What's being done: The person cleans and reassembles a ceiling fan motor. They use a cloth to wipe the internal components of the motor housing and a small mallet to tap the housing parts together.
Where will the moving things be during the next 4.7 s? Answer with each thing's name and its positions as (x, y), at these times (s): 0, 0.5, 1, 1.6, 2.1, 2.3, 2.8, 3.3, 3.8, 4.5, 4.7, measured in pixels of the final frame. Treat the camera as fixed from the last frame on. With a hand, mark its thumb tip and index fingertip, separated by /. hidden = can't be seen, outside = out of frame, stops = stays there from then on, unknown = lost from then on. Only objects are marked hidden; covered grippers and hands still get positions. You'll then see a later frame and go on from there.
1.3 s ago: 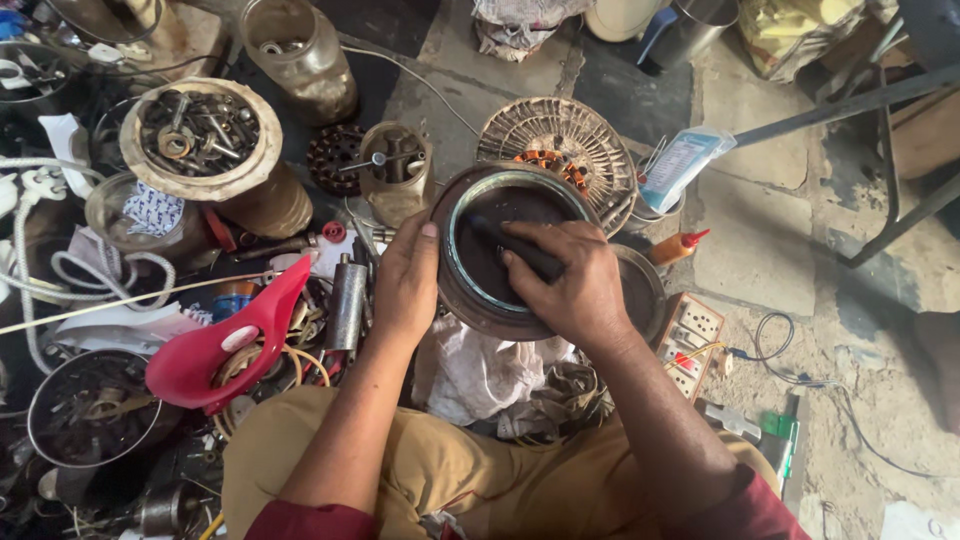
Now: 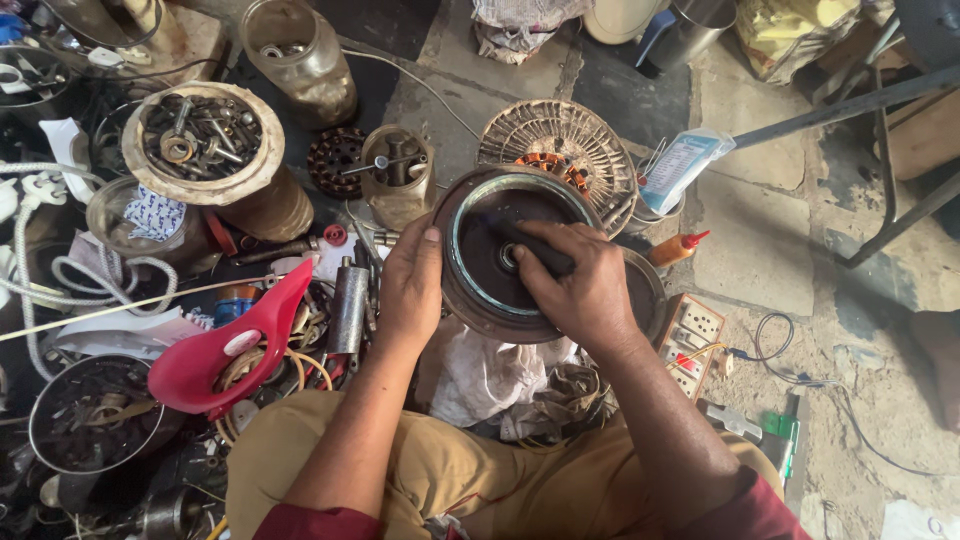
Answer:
dark marker pen: (537, 249) (555, 238) (552, 239) (558, 235) (556, 233) (560, 231) (562, 227) (562, 235) (572, 243) (561, 241) (562, 242)
left hand: (432, 230)/(450, 211) (436, 236)/(450, 214) (437, 237)/(451, 216) (438, 237)/(451, 216) (446, 262)/(433, 218) stops
right hand: (524, 253)/(528, 224) (541, 241)/(548, 215) (536, 242)/(542, 215) (542, 237)/(549, 211) (544, 240)/(554, 210) (546, 237)/(555, 210) (552, 231)/(562, 207) (553, 238)/(563, 214) (560, 246)/(565, 234) (546, 244)/(552, 229) (550, 242)/(556, 229)

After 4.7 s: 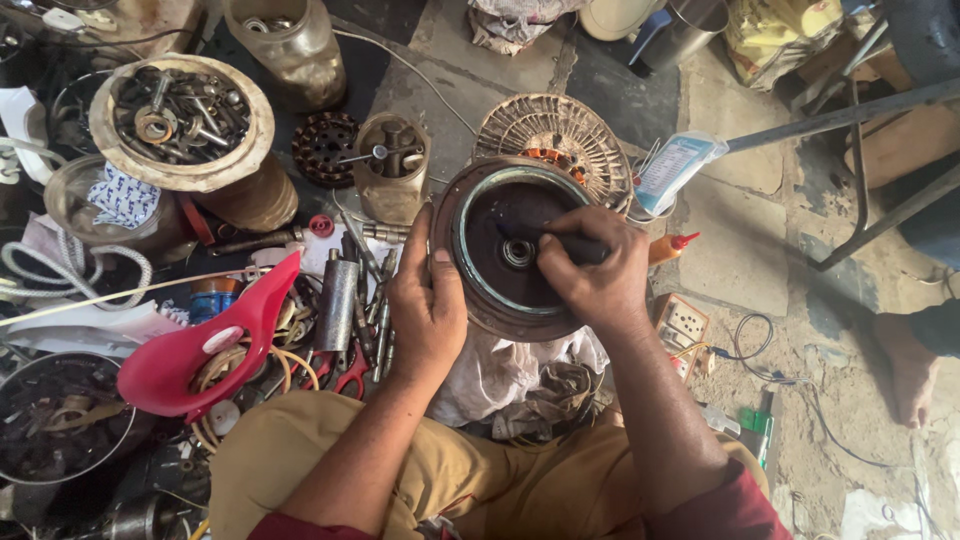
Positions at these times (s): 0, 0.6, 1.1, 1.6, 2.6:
dark marker pen: (561, 241) (564, 237) (645, 247) (604, 465) (588, 527)
left hand: (441, 255)/(427, 207) (439, 253)/(428, 207) (422, 246)/(415, 209) (458, 394)/(466, 386) (564, 518)/(552, 510)
right hand: (549, 241)/(555, 228) (556, 234)/(564, 225) (641, 251)/(646, 246) (610, 483)/(609, 457) (623, 537)/(594, 505)

